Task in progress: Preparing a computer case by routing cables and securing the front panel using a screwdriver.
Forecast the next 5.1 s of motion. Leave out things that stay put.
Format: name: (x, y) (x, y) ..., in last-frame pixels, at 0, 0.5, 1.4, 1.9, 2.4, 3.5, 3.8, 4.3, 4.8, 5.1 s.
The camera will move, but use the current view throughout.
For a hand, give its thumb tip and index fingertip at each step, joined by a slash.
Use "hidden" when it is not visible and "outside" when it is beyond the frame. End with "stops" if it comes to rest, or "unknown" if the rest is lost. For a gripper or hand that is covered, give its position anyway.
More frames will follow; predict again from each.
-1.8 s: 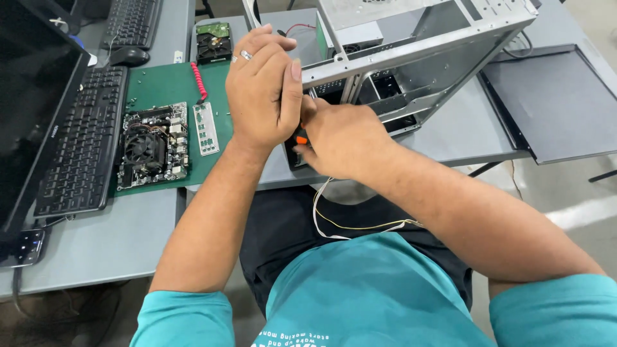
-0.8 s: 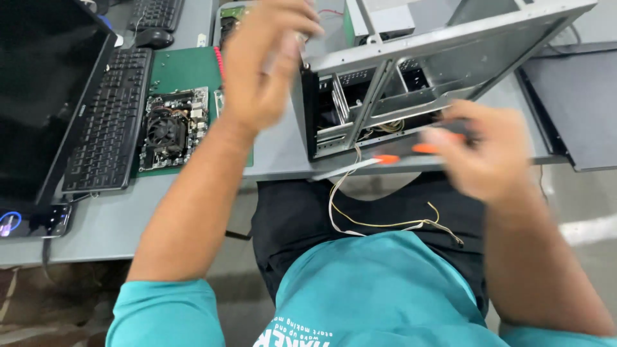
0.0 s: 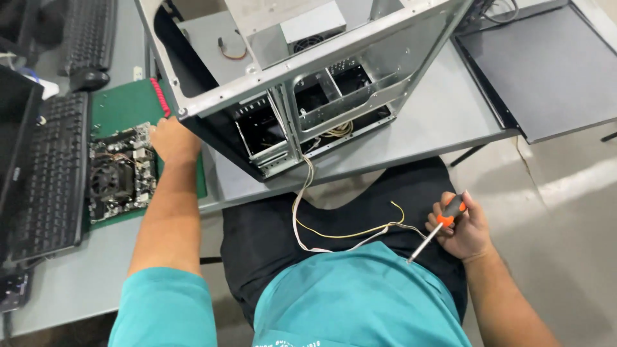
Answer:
orange and black screwdriver: (444, 220) (442, 202) (352, 233) (353, 227) (363, 219) (385, 206) (416, 196) (487, 181) (471, 181) (461, 185)
open metal computer case: (308, 72) (308, 72) (308, 72) (308, 72) (308, 72) (308, 72) (308, 72) (303, 62) (314, 91) (300, 99)
small screw: hidden hidden (271, 202) (273, 195) (281, 176) (370, 140) (418, 117) (534, 91) (502, 96) (491, 97)
left hand: (185, 126)/(184, 131) (216, 187)/(216, 195) (263, 200)/(273, 200) (267, 195)/(275, 193) (271, 178)/(285, 176) (371, 148)/(371, 152) (385, 135)/(396, 127) (354, 125)/(351, 131) (271, 181)/(259, 154) (304, 203)/(278, 176)
right hand: (466, 193)/(451, 214) (472, 192)/(448, 207) (370, 250)/(359, 233) (370, 245)/(360, 228) (373, 241)/(376, 218) (385, 226)/(381, 215) (414, 218)/(406, 208) (476, 203)/(468, 190) (465, 203)/(455, 192) (455, 205)/(447, 194)

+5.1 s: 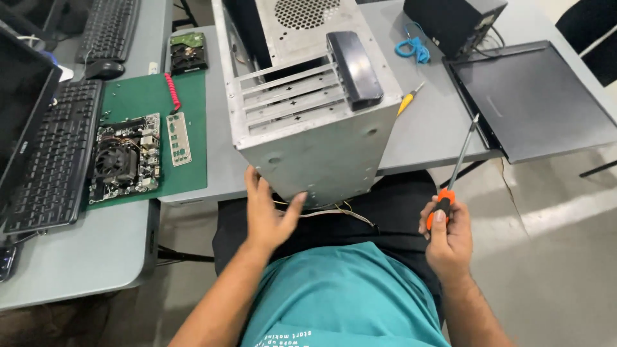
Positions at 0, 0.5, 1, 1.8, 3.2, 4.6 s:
orange and black screwdriver: (447, 193) (425, 195) (429, 185) (431, 169) (393, 138) (381, 136)
open metal computer case: (308, 101) (276, 98) (279, 86) (273, 86) (283, 91) (278, 100)
small screw: (477, 116) (394, 134) (371, 138) (365, 155) hidden hidden
left hand: (302, 199)/(281, 171) (207, 161)/(204, 139) (359, 182)/(358, 150) (311, 147)/(307, 144) (315, 151)/(320, 154) (314, 151)/(320, 154)
right hand: (441, 211)/(434, 201) (431, 210)/(427, 202) (448, 204)/(447, 190) (460, 165)/(454, 165) (394, 126)/(403, 133) (374, 129)/(386, 135)

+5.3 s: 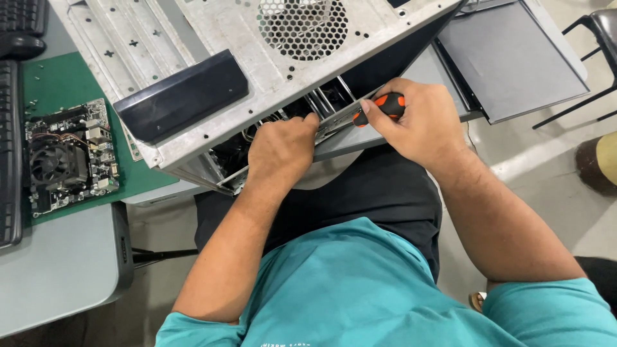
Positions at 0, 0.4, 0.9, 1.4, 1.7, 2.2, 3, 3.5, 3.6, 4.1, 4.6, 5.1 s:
orange and black screwdriver: (376, 110) (374, 111) (374, 111) (373, 113) (371, 113) (359, 123) (346, 116) (333, 126) (339, 118) (343, 114) (348, 117) (353, 117)
left hand: (299, 130)/(306, 133) (301, 130)/(306, 133) (302, 131)/(305, 135) (302, 130)/(304, 137) (301, 132)/(305, 138) (326, 140)/(309, 133) (343, 131)/(334, 123) (337, 137)/(340, 117) (342, 136)/(337, 122) (343, 138)/(332, 124) (345, 141)/(336, 129) (346, 137)/(343, 127)
right hand: (364, 102)/(379, 108) (361, 105)/(374, 110) (362, 106)/(376, 110) (360, 108)/(374, 111) (359, 108)/(372, 111) (361, 135)/(372, 105) (331, 122)/(370, 113) (331, 137)/(353, 104) (321, 124)/(370, 119) (324, 119)/(378, 117) (324, 123)/(391, 132) (331, 138)/(383, 118)

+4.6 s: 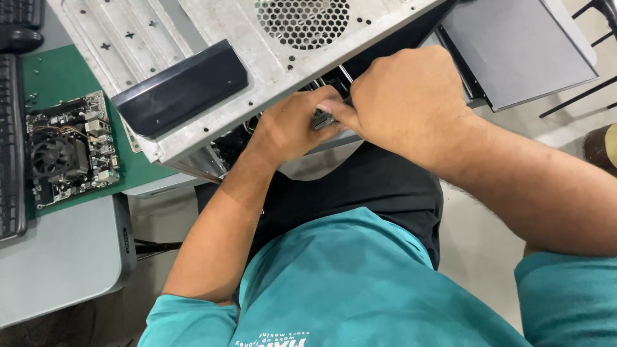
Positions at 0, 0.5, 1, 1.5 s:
left hand: (344, 127)/(336, 115) (345, 123)/(342, 113) (344, 126)/(339, 110) (337, 122)/(344, 106)
right hand: (323, 109)/(391, 117) (329, 123)/(383, 103) (333, 122)/(377, 95) (336, 117)/(391, 100)

